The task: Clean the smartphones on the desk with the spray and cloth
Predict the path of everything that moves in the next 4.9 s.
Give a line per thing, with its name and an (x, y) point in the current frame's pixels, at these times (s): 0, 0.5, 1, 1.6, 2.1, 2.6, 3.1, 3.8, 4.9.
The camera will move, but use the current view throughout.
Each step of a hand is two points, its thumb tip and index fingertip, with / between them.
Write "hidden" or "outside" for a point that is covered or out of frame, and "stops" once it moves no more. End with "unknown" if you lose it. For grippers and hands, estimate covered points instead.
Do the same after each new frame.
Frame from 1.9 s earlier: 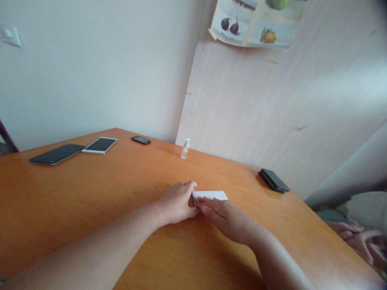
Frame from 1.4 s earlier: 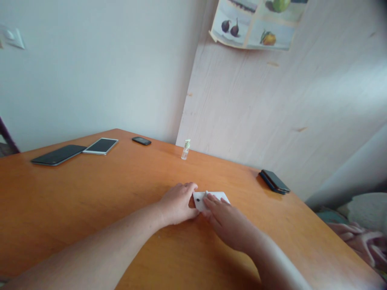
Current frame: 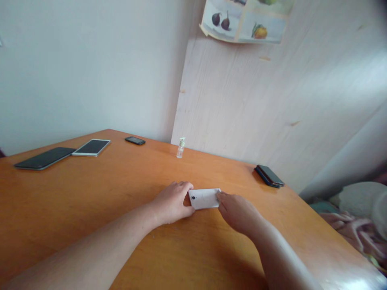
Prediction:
white smartphone with white back: (207, 198) (205, 199) (205, 199) (207, 196) (208, 196) (206, 197) (203, 197) (203, 197) (198, 199)
small grey cloth: (218, 194) (212, 188) hidden hidden hidden (202, 190) (208, 188) (206, 191) (211, 199)
left hand: (193, 209)/(194, 194) (192, 209)/(193, 192) (193, 209)/(193, 185) (193, 209)/(193, 184) (193, 209)/(193, 185) (191, 208)/(194, 198) (194, 209)/(195, 197) (196, 209)/(195, 197) (199, 209)/(198, 189)
right hand: (221, 203)/(217, 204) (214, 198)/(209, 191) (212, 196)/(207, 188) (206, 215)/(190, 210) (204, 212)/(195, 202) (209, 208)/(200, 196) (210, 206)/(204, 196) (210, 205)/(204, 201) (211, 196)/(208, 187)

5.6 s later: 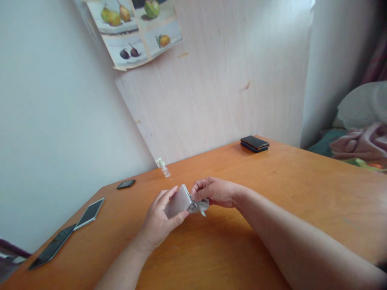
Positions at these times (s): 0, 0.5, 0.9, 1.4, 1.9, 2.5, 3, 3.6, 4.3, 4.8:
white smartphone with white back: (178, 203) (176, 206) (178, 209) (177, 209) (179, 211) (181, 213) (181, 213) (180, 212) (178, 208) (174, 205)
small grey cloth: (200, 206) (201, 215) (204, 215) (203, 218) (202, 214) (201, 203) (201, 203) (204, 216) (203, 211) (207, 236)
left hand: (185, 211)/(179, 189) (183, 216)/(181, 192) (185, 221)/(184, 195) (184, 221)/(182, 195) (186, 223)/(184, 197) (187, 226)/(186, 198) (187, 226)/(186, 198) (187, 225)/(187, 198) (185, 219)/(182, 195) (182, 214)/(172, 191)
right hand: (193, 200)/(194, 197) (191, 210)/(192, 203) (192, 211)/(194, 203) (192, 214)/(195, 207) (191, 209)/(195, 203) (187, 197)/(196, 194) (188, 198)/(196, 194) (189, 209)/(197, 204) (190, 205)/(198, 202) (187, 184)/(189, 200)

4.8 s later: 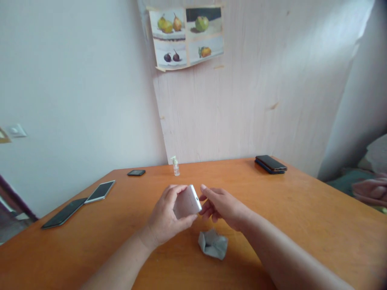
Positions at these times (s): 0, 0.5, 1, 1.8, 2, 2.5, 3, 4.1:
white smartphone with white back: (187, 203) (186, 205) (189, 197) (287, 179) (290, 182) (287, 180) (289, 181) (287, 189)
small grey cloth: (213, 244) (213, 244) (213, 244) (213, 244) (213, 244) (213, 244) (213, 244) (202, 238)
left hand: (192, 214)/(188, 189) (192, 213)/(192, 193) (191, 210)/(194, 188) (194, 217)/(200, 202) (195, 217)/(200, 203) (195, 220)/(199, 205) (194, 220)/(199, 204) (192, 212)/(194, 201)
right hand: (202, 187)/(200, 203) (200, 186)/(191, 209) (203, 189)/(194, 200) (285, 188)/(296, 183) (290, 192)/(301, 185) (292, 190)/(301, 184) (292, 189)/(304, 181) (204, 240)/(204, 241)

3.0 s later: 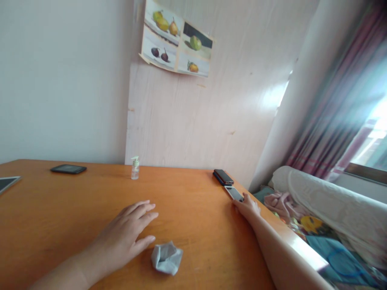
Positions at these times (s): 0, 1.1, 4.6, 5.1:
small grey cloth: (167, 258) (156, 255) hidden hidden
white smartphone with black screen: (7, 184) (7, 184) hidden (17, 185)
left hand: (149, 234)/(158, 216) (149, 225)/(153, 212) (26, 183)/(13, 181) (30, 187)/(13, 184)
right hand: (236, 201)/(243, 195) (159, 258)/(157, 259) unknown

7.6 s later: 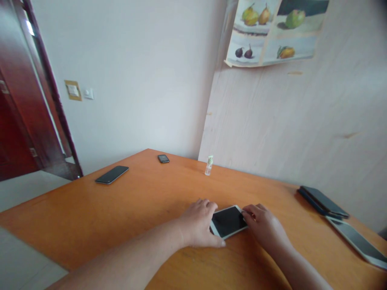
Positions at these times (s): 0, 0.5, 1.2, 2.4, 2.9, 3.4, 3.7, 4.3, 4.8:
small grey cloth: (244, 215) hidden hidden hidden hidden hidden hidden (230, 219) (252, 226)
left hand: (225, 248)/(219, 214) (225, 247)/(218, 215) (224, 247)/(218, 210) (225, 245)/(220, 204) stops
right hand: (246, 213)/(242, 215) (232, 233)/(219, 224) (237, 222)/(232, 211) (229, 220)/(223, 211) (231, 220)/(226, 211) (235, 221)/(230, 211) (227, 233)/(220, 221) (237, 232)/(227, 221) (249, 217)/(250, 218)

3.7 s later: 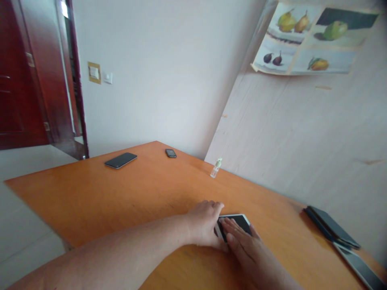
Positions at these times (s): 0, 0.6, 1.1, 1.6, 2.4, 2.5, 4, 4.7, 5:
small grey cloth: hidden (235, 225) (255, 237) (228, 233) (238, 224) (230, 224) (225, 219) (223, 218) (246, 218)
white smartphone with black screen: (234, 226) (232, 227) (234, 227) (233, 225) (233, 228) (233, 227) (229, 233) (244, 231) (235, 232)
right hand: (231, 239)/(223, 226) (241, 240)/(230, 226) (253, 226)/(254, 228) (238, 238)/(232, 237) (246, 231)/(236, 226) (239, 235)/(228, 229) (235, 233)/(223, 224) (230, 238)/(218, 222) (249, 231)/(241, 219)

